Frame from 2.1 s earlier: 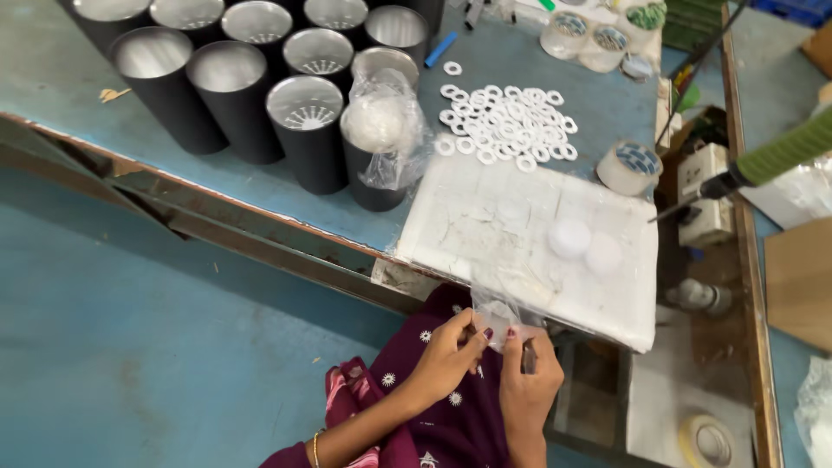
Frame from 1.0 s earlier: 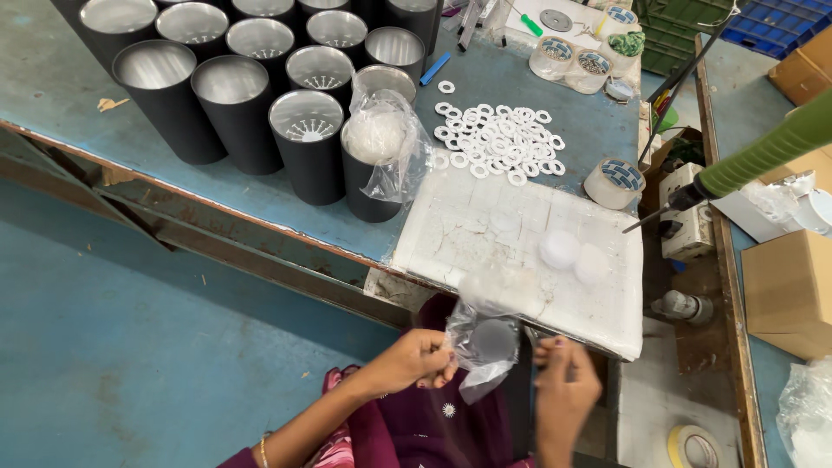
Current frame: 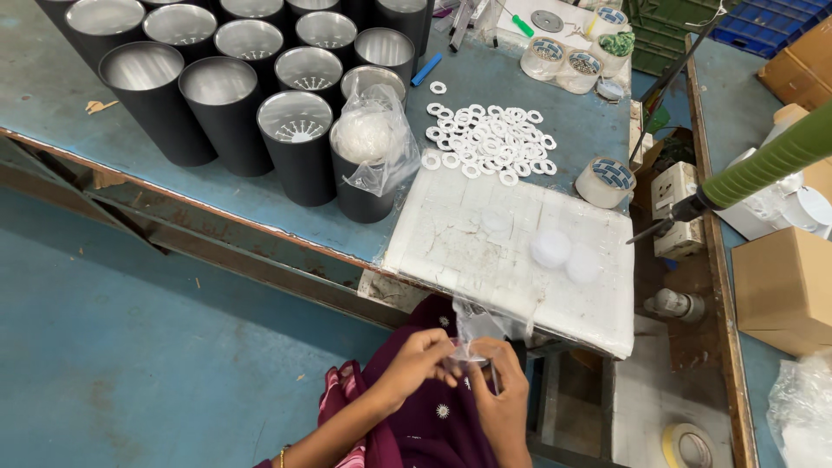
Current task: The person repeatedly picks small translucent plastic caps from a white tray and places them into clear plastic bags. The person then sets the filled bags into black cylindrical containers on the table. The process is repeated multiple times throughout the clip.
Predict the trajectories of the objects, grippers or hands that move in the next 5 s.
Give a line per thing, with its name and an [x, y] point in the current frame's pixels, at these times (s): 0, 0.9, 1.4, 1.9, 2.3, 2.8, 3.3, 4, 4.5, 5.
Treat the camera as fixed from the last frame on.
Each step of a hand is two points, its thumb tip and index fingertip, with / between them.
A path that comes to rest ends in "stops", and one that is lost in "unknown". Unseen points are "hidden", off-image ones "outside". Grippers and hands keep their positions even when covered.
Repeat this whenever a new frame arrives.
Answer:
clear plastic sleeve: [484, 331] [472, 328] [466, 329] [478, 338] [482, 330] [502, 345] [491, 340] [489, 334] [506, 366] [496, 390]
translucent plastic caps: [480, 358] [464, 342] [477, 328] [492, 338] [490, 332] [483, 371] [481, 376] [547, 405] [525, 376] [518, 386]
left hand: [452, 339]/[450, 354] [445, 361]/[438, 360] [435, 339]/[438, 352] [448, 359]/[450, 370] [459, 348]/[454, 364] [450, 361]/[451, 370] [460, 358]/[470, 359] [454, 340]/[476, 338] [489, 375]/[506, 372] [483, 371]/[495, 388]
right hand: [470, 365]/[472, 352] [457, 377]/[451, 363] [457, 377]/[454, 365] [474, 392]/[471, 380] [480, 378]/[476, 368] [500, 392]/[501, 392] [475, 373]/[478, 366] [545, 398]/[536, 378] [506, 368]/[503, 357] [501, 382]/[490, 378]

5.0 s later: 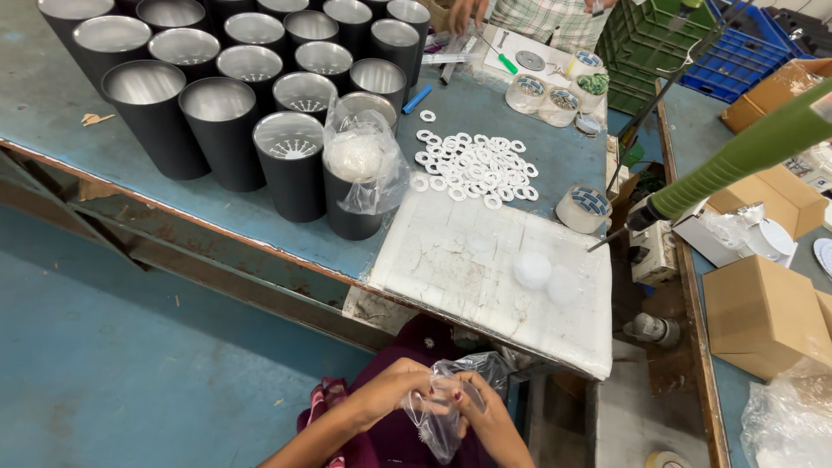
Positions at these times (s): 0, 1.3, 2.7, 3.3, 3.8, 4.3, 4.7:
clear plastic sleeve: [450, 396] [395, 329] [471, 242] [470, 256] [451, 265] [439, 269] [441, 293]
translucent plastic caps: [472, 394] [462, 400] [444, 411] [497, 376] [495, 232] [499, 232] [503, 232]
left hand: [436, 376]/[448, 395] [362, 313]/[386, 309] [448, 213]/[438, 217] [438, 223]/[429, 227] [427, 231]/[422, 233] [427, 241]/[417, 247] [430, 265]/[437, 252]
right hand: [455, 389]/[447, 387] [450, 388]/[445, 383] [443, 390]/[439, 363] [520, 322]/[497, 315] [499, 217]/[512, 214] [480, 212]/[513, 196] [463, 327]/[465, 290]

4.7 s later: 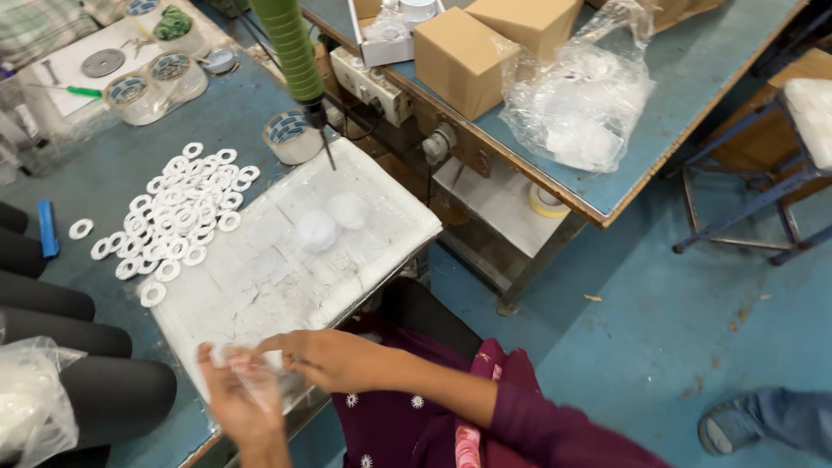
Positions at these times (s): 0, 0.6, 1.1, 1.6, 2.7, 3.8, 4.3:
clear plastic sleeve: [250, 374] [350, 338] [426, 326] [479, 319] [480, 334] [399, 340] [420, 333]
clear plastic sleeve: hidden hidden hidden hidden [723, 47] [430, 295] [449, 291]
translucent plastic caps: hidden hidden hidden hidden hidden [426, 291] [445, 284]
left hand: [219, 364]/[208, 347] [309, 327]/[324, 317] [468, 270]/[487, 254] [473, 302]/[465, 295] [476, 311]/[477, 303] [399, 297]/[413, 280] [440, 300]/[450, 301]
right hand: [291, 378]/[253, 353] [375, 373]/[351, 345] [494, 248]/[476, 224] [656, 98]/[673, 74] [760, 24]/[740, 24] [456, 263]/[442, 272] [457, 267]/[444, 267]

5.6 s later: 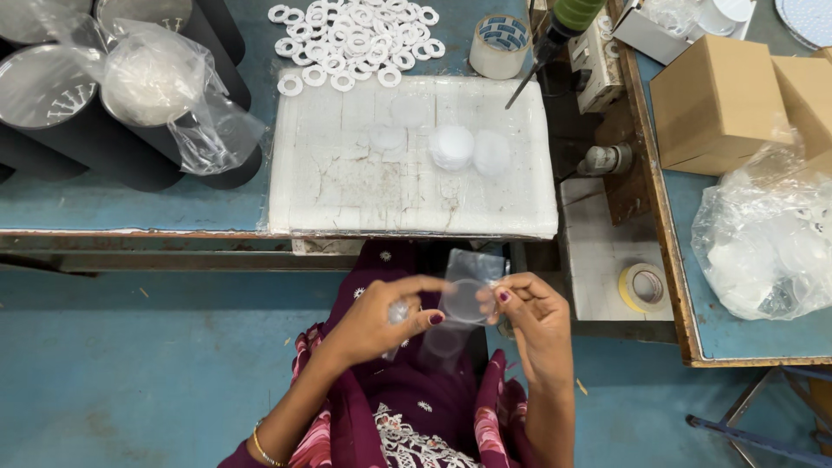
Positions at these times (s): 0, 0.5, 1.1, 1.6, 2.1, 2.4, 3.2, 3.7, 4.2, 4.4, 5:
clear plastic sleeve: [398, 315] [378, 299] [396, 324] [399, 325] [398, 328] [396, 326] [404, 337] [405, 331] [398, 348] [389, 349] [363, 351]
clear plastic sleeve: [464, 302] [427, 286] [451, 326] [449, 323] [449, 335] [445, 335] [466, 307] [454, 288] [451, 314] [412, 336] [409, 339]
translucent plastic caps: [464, 302] [425, 288] [450, 323] [448, 326] [447, 334] [442, 332] hidden hidden hidden [415, 342] [405, 346]
left hand: [437, 318]/[445, 295] [412, 275]/[418, 285] [433, 300]/[440, 313] [438, 311]/[444, 323] [441, 319]/[444, 322] [437, 317]/[440, 317] [443, 331]/[449, 311] [429, 318]/[421, 306] [416, 341]/[426, 319] [379, 323]/[386, 311] [387, 323]/[398, 321]
right hand: [503, 291]/[496, 287] [499, 314]/[492, 313] [489, 319]/[476, 314] [484, 339]/[471, 334] [478, 345]/[466, 338] [478, 345]/[466, 338] [454, 328]/[455, 329] [449, 312]/[446, 309] [462, 320]/[455, 327] [471, 312]/[469, 325] [447, 311]/[444, 311]

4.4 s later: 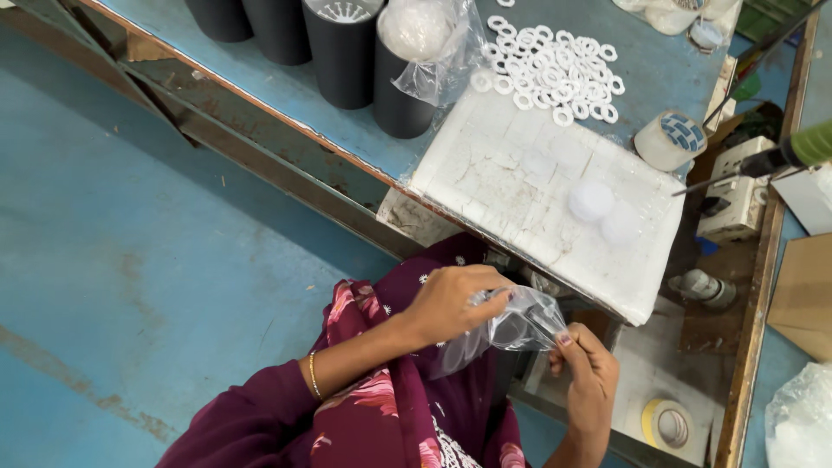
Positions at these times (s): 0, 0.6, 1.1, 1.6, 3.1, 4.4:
clear plastic sleeve: [495, 322] [469, 313] [453, 328] [457, 321] [441, 310] [454, 336]
clear plastic sleeve: [510, 325] [507, 325] [483, 309] [489, 314] [484, 298] [497, 344]
translucent plastic caps: [510, 330] [501, 329] [499, 328] [497, 326] [491, 304] [497, 351]
left hand: [506, 296]/[509, 291] [504, 301]/[507, 306] [477, 285]/[477, 301] [481, 279]/[472, 298] [471, 287]/[460, 297] [467, 363]/[455, 348]
right hand: [561, 333]/[552, 344] [549, 321]/[542, 320] [506, 330]/[526, 328] [523, 329]/[522, 331] [561, 324]/[559, 320] [541, 322]/[515, 328]

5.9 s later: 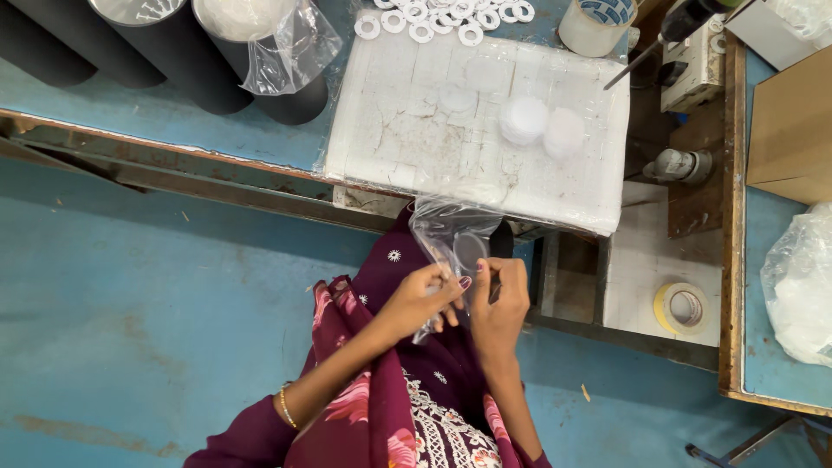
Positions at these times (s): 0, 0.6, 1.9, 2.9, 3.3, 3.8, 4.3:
clear plastic sleeve: [424, 325] [413, 321] [400, 320] [385, 313] [372, 312] hidden hidden
clear plastic sleeve: [455, 247] [464, 252] [462, 255] [454, 277] [446, 279] [440, 283] [435, 299]
translucent plastic caps: [469, 254] [482, 269] [469, 272] [482, 305] [491, 302] [476, 293] [473, 296]
left hand: [460, 285]/[458, 290] [451, 282]/[448, 289] [434, 287]/[442, 298] [405, 281]/[439, 279] [404, 285]/[404, 293] [417, 304]/[420, 300] [416, 306]/[423, 321]
right hand: [482, 263]/[486, 266] [490, 268]/[482, 268] [476, 269]/[469, 278] [501, 296]/[472, 280] [498, 303]/[490, 284] [448, 300]/[449, 256] [441, 300]/[454, 283]

